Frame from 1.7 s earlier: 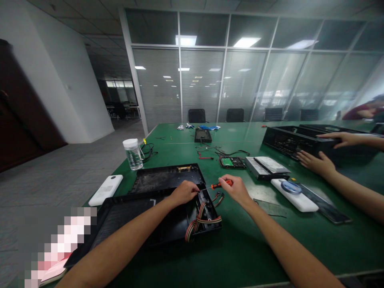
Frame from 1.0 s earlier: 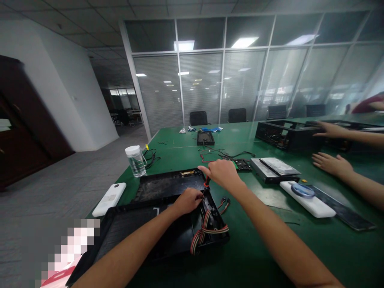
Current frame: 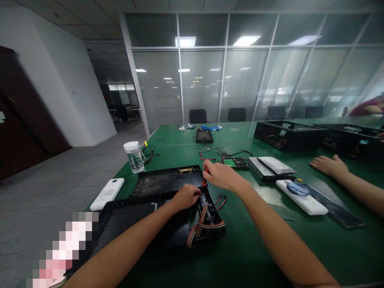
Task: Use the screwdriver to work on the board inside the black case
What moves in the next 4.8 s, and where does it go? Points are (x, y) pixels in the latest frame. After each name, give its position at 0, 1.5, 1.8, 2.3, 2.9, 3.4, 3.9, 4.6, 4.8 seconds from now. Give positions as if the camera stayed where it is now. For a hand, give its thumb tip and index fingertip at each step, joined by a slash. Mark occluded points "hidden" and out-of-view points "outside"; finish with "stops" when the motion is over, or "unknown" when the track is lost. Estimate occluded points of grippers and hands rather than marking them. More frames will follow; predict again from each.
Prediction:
orange and black screwdriver: (205, 182) (204, 184) (211, 185) (242, 174) (220, 251) (234, 256) (230, 222) (227, 191) (226, 190)
black case panel with ribbon cable: (154, 223) (154, 223) (154, 223) (154, 223) (155, 225) (163, 232) (161, 178) (159, 184) (159, 184)
black case panel with small circuit board: (169, 180) (169, 180) (169, 180) (169, 180) (170, 181) (172, 177) (163, 202) (165, 225) (165, 225)
left hand: (198, 197)/(200, 199) (198, 197)/(199, 200) (198, 198)/(201, 197) (195, 194)/(196, 194) (184, 181)/(181, 184) (175, 188)/(175, 185) (165, 235)/(164, 231) (187, 226)/(187, 225) (198, 205)/(200, 203)
right hand: (202, 171)/(208, 172) (204, 173)/(209, 175) (213, 178)/(217, 183) (238, 180)/(239, 181) (220, 246)/(219, 239) (238, 248)/(233, 245) (206, 192)/(199, 188) (222, 190)/(220, 192) (222, 189)/(221, 193)

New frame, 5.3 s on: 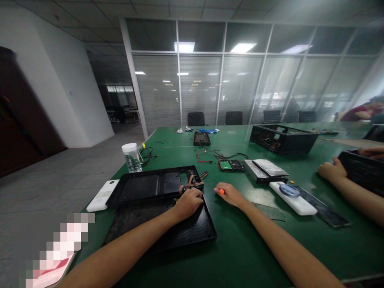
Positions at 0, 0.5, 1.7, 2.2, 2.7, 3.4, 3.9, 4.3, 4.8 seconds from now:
orange and black screwdriver: (221, 192) (223, 190) (219, 179) (215, 188) (215, 190) (206, 190) (201, 185) (204, 185) (205, 187)
right hand: (216, 191)/(217, 195) (217, 189)/(218, 194) (229, 173)/(226, 177) (225, 179)/(222, 184) (222, 182)/(220, 187) (208, 180)/(215, 186) (200, 173)/(203, 174) (199, 173)/(209, 177) (200, 174)/(212, 180)

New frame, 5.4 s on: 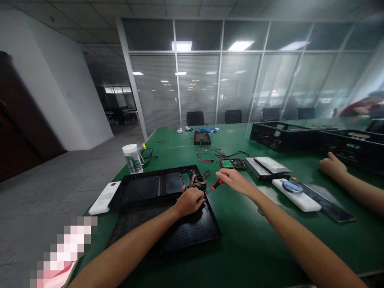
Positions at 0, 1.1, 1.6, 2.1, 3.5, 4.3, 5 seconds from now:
orange and black screwdriver: (215, 185) (220, 269) (212, 235) hidden (215, 193) (212, 195) (220, 187)
black case panel with ribbon cable: (157, 186) (157, 186) (154, 187) (151, 227) (156, 221) stops
black case panel with small circuit board: (164, 227) (164, 233) (165, 222) (167, 181) stops
left hand: (204, 201)/(202, 201) (182, 197)/(181, 193) (172, 198)/(174, 193) (173, 257)/(177, 251) (182, 195)/(185, 195) (185, 190)/(186, 190) (196, 194)/(199, 193)
right hand: (217, 175)/(220, 183) (220, 253)/(219, 247) (222, 238)/(219, 234) (210, 187)/(207, 181) (211, 195)/(208, 192) (211, 199)/(210, 200) (214, 189)/(213, 190)

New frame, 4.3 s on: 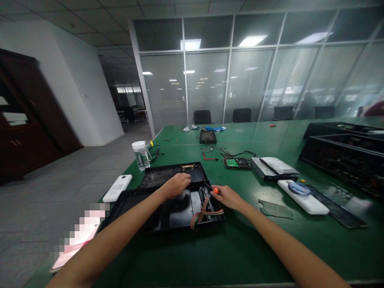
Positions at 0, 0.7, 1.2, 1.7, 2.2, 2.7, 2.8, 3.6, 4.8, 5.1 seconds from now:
orange and black screwdriver: (215, 190) (222, 184) (221, 178) (223, 180) (216, 182) (204, 178) (204, 175) (205, 178) (235, 177) (228, 184)
left hand: (189, 184)/(190, 185) (199, 189)/(202, 188) (200, 190)/(202, 191) (200, 191)/(202, 191) (200, 191)/(202, 191) (200, 191)/(202, 191) (200, 191)/(202, 191) (200, 191)/(202, 191) (184, 190)/(184, 192) (181, 195)/(182, 196)
right hand: (213, 194)/(212, 195) (217, 185)/(216, 186) (220, 184)/(222, 184) (232, 172)/(232, 175) (223, 177)/(224, 180) (200, 165)/(209, 169) (200, 166)/(207, 168) (203, 167)/(211, 170) (228, 179)/(232, 186) (221, 187)/(223, 195)

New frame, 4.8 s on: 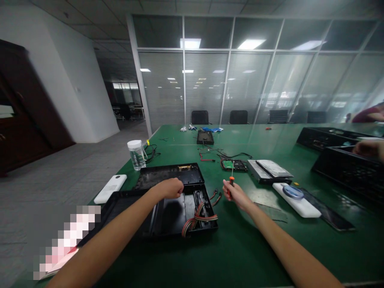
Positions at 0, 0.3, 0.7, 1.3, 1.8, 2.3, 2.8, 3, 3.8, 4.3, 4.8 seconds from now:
orange and black screwdriver: (232, 180) (225, 187) (215, 258) (217, 220) (207, 185) (224, 185) (219, 189) (220, 189) (219, 190) (220, 189) (223, 172)
black case panel with ribbon cable: (155, 214) (155, 214) (160, 217) (166, 204) (160, 183) stops
black case panel with small circuit board: (170, 176) (170, 176) (170, 177) (169, 174) (162, 221) stops
left hand: (179, 193)/(180, 195) (177, 198)/(178, 199) (173, 186)/(173, 186) (173, 192)/(173, 191) (165, 253)/(165, 252) (197, 216)/(196, 211) (202, 202)/(203, 203) (201, 205)/(203, 204) (197, 201)/(197, 203) (200, 198)/(202, 199) (204, 197)/(202, 199)
right hand: (225, 182)/(228, 190) (217, 191)/(219, 199) (226, 251)/(215, 243) (224, 221)/(217, 219) (217, 197)/(207, 189) (226, 187)/(220, 181) (221, 190)/(215, 184) (221, 191)/(214, 184) (221, 192)/(214, 187) (221, 190)/(215, 187) (224, 183)/(225, 179)

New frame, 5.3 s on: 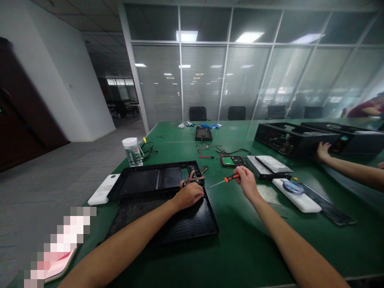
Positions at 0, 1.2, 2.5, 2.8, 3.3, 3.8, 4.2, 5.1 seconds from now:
orange and black screwdriver: (227, 179) (210, 181) (208, 183) (208, 184) (208, 183) (232, 174) (250, 170) (236, 274)
black case panel with small circuit board: (163, 220) (163, 220) (163, 220) (163, 220) (163, 220) (163, 220) (163, 220) (175, 232)
left hand: (204, 196)/(205, 198) (203, 197)/(204, 192) (204, 198)/(204, 193) (204, 198)/(204, 193) (204, 198)/(204, 193) (203, 196)/(206, 189) (206, 203)/(210, 202) (172, 195)/(173, 189)
right hand: (237, 168)/(235, 174) (211, 174)/(214, 174) (206, 172)/(213, 174) (206, 174)/(212, 175) (207, 172)/(213, 176) (247, 170)/(243, 177) (247, 175)/(246, 173) (245, 265)/(232, 258)

